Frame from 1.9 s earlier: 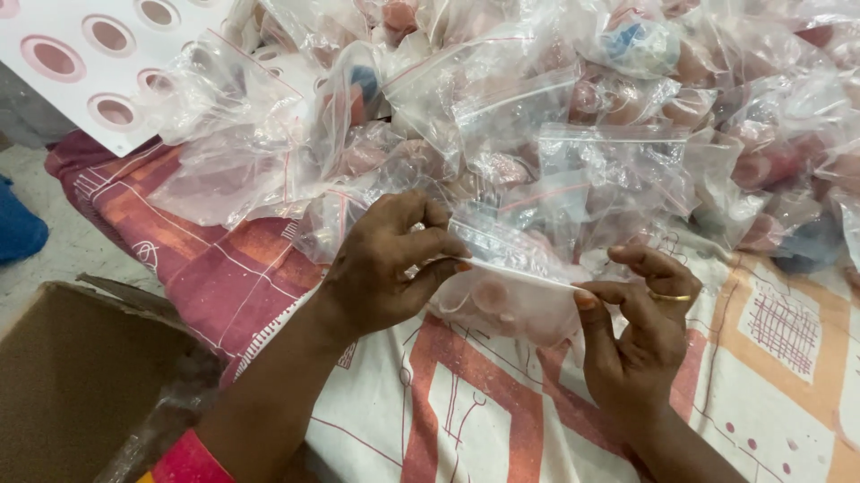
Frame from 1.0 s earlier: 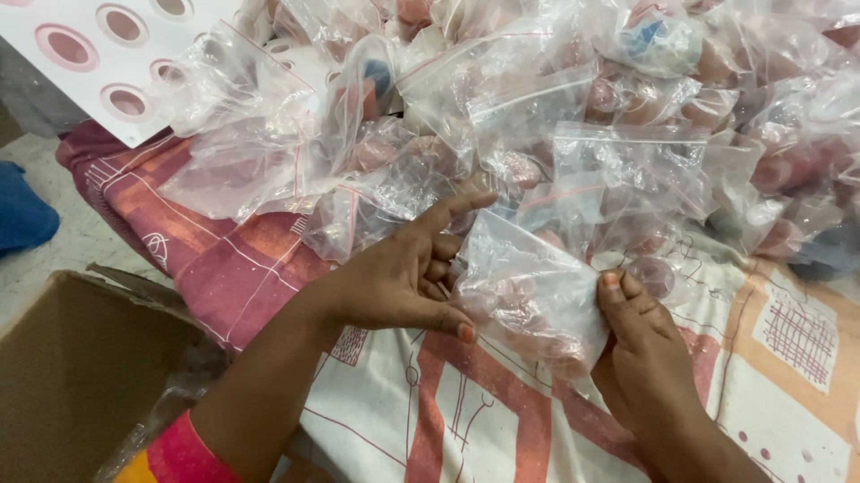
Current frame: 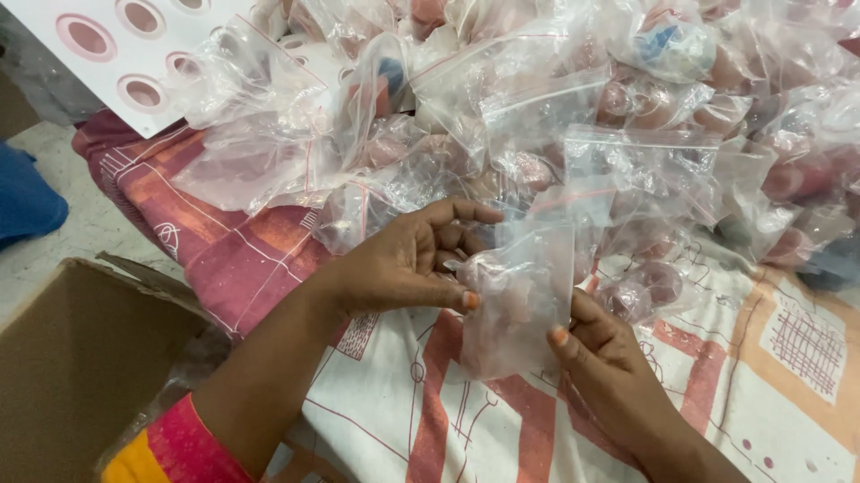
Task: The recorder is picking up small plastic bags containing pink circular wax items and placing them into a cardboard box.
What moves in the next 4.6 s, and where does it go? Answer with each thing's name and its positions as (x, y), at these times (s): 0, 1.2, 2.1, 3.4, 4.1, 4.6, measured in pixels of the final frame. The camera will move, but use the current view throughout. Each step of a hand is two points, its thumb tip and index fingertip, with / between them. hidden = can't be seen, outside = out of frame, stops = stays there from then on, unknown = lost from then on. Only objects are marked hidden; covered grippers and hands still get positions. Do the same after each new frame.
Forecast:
small zip bag of pink wax pieces: (517, 298) (525, 314) (514, 333) (526, 328) (541, 331) (531, 316)
left hand: (469, 303)/(502, 218) (496, 324)/(513, 264) (502, 337)/(507, 298) (518, 374)/(535, 303) (502, 397)/(528, 300) (503, 373)/(512, 303)
right hand: (553, 329)/(521, 298) (565, 316)/(546, 296) (536, 358)/(518, 305) (537, 349)/(528, 308) (552, 334)/(546, 293) (542, 328)/(535, 301)

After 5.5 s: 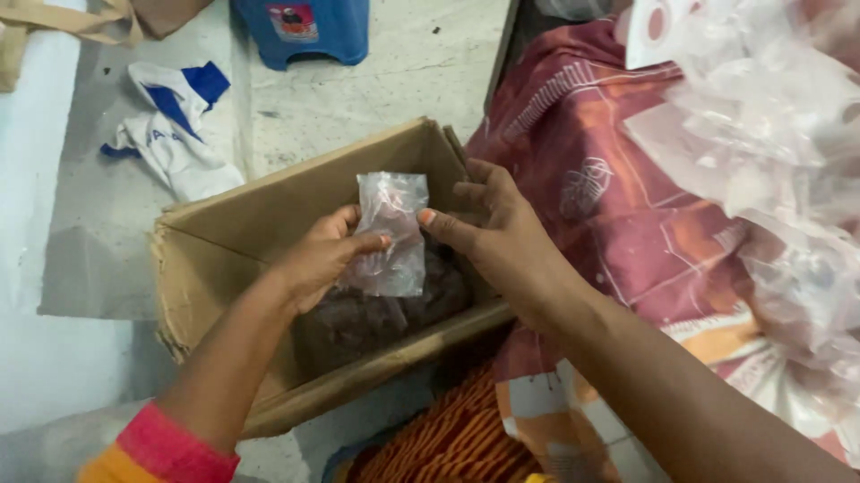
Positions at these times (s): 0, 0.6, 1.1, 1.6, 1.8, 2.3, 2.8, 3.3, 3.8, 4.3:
small zip bag of pink wax pieces: (390, 235) (406, 251) hidden hidden hidden hidden hidden hidden hidden hidden
left hand: (388, 241)/(389, 222) (397, 258)/(396, 258) (394, 229)/(398, 217) outside outside outside outside outside outside outside
right hand: (430, 211)/(467, 166) (462, 150)/(473, 146) (436, 186)/(452, 168) outside outside outside outside outside outside outside

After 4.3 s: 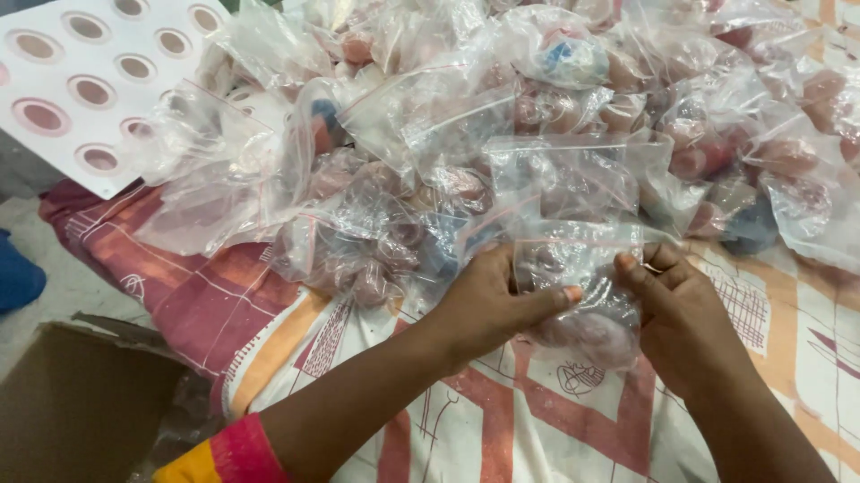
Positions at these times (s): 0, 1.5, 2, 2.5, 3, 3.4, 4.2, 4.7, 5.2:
small zip bag of mauve wax pieces: (580, 298) (424, 371) (434, 384) (379, 357) (351, 330) (345, 327) (344, 327) (345, 330) (291, 346)
left hand: (570, 296)/(566, 263) (388, 354)/(372, 315) (381, 363)/(382, 350) (360, 378)/(332, 296) (348, 355)/(334, 296) (334, 331)/(317, 274) (344, 344)/(316, 274) (334, 323)/(306, 263) (281, 354)/(246, 284)
right hand: (628, 261)/(610, 253) (467, 379)/(465, 356) (485, 358)/(484, 354) (443, 327)/(435, 337) (385, 352)/(383, 323) (394, 338)/(394, 305) (383, 339)/(377, 309) (383, 340)/(387, 285) (320, 357)/(318, 300)

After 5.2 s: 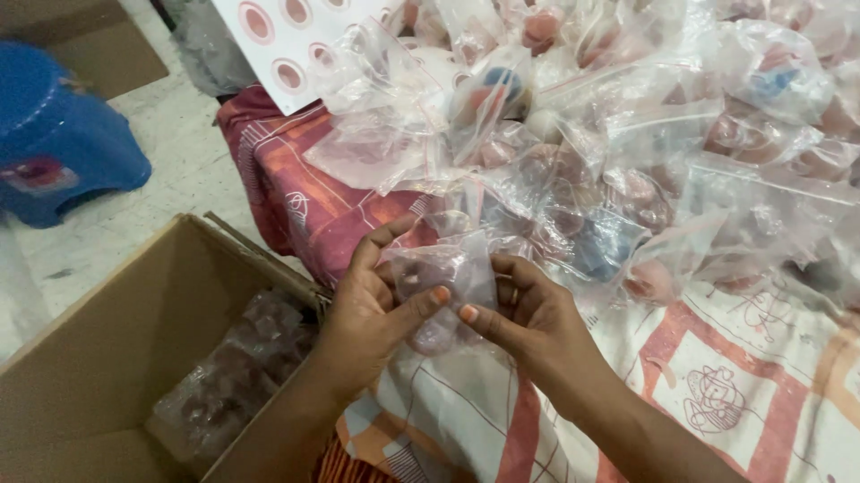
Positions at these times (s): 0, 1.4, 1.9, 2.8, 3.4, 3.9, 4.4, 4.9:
small zip bag of mauve wax pieces: (441, 293) (277, 325) hidden hidden hidden hidden hidden hidden
small zip bag of peach-pink wax pieces: (666, 266) hidden hidden (673, 274) (717, 285) (680, 282) (678, 270) (679, 263)
left hand: (437, 297)/(409, 222) (300, 322)/(300, 317) (225, 307)/(237, 284) (654, 267)/(654, 246) (682, 275)/(662, 240) (640, 270)/(643, 272) (634, 239)/(623, 234) (637, 249)/(654, 218)
right hand: (468, 311)/(467, 257) (214, 322)/(226, 286) (222, 370)/(207, 316) (709, 276)/(724, 239) (753, 278)/(741, 272) (738, 273)/(738, 285) (727, 278)/(729, 253) (705, 285)/(723, 252)

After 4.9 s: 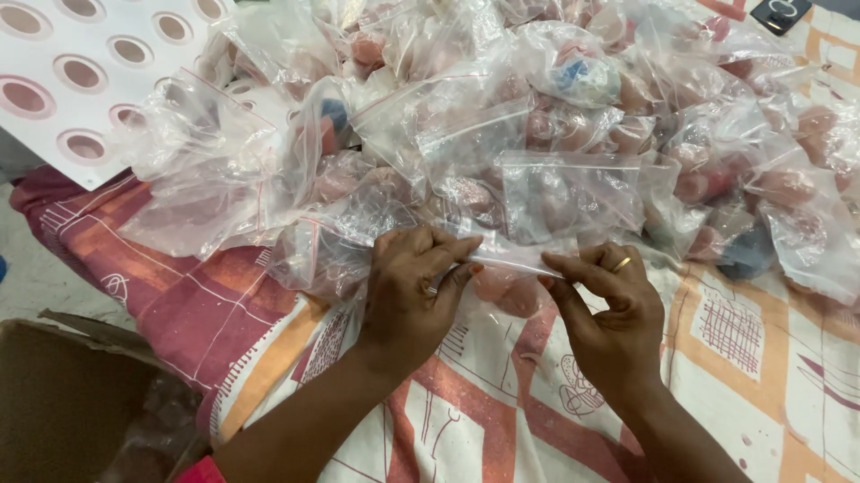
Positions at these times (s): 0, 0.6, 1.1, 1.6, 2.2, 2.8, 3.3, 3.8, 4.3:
small zip bag of peach-pink wax pieces: (511, 275) (507, 285) (502, 285) (490, 265) (440, 319) (53, 469) (196, 419) (181, 415) (146, 401)
left hand: (474, 269)/(479, 238) (470, 256)/(469, 258) (494, 291)/(463, 225) (481, 269)/(450, 200) (424, 313)/(422, 262) (38, 470)/(43, 420) (191, 422)/(188, 433) (195, 410)/(180, 412) (155, 422)/(120, 399)
right hand: (546, 285)/(550, 254) (550, 280)/(541, 273) (553, 268)/(539, 272) (548, 269)/(533, 273) (476, 299)/(464, 278) (72, 446)/(60, 419) (45, 408)/(67, 360) (2, 418)/(27, 367) (84, 402)/(79, 363)

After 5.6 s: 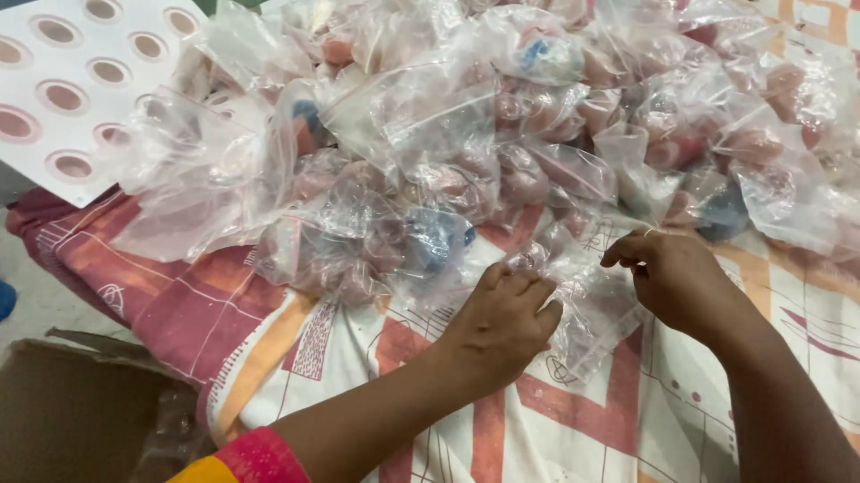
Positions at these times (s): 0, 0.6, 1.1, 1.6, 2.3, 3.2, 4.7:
wide zip bag of pink wax pieces: (571, 288) (575, 274) (555, 271) (551, 280) (542, 284) (531, 283) (43, 448)
left hand: (539, 331)/(546, 312) (518, 270)/(502, 271) (503, 250)/(485, 249) (500, 247)/(487, 276) (496, 270)/(488, 260) (462, 296)/(447, 248) (37, 447)/(54, 431)
right hand: (631, 271)/(607, 260) (612, 299)/(587, 253) (604, 316)/(600, 307) (597, 270)/(583, 283) (583, 284)/(594, 288) (561, 305)/(570, 256) (75, 444)/(81, 390)

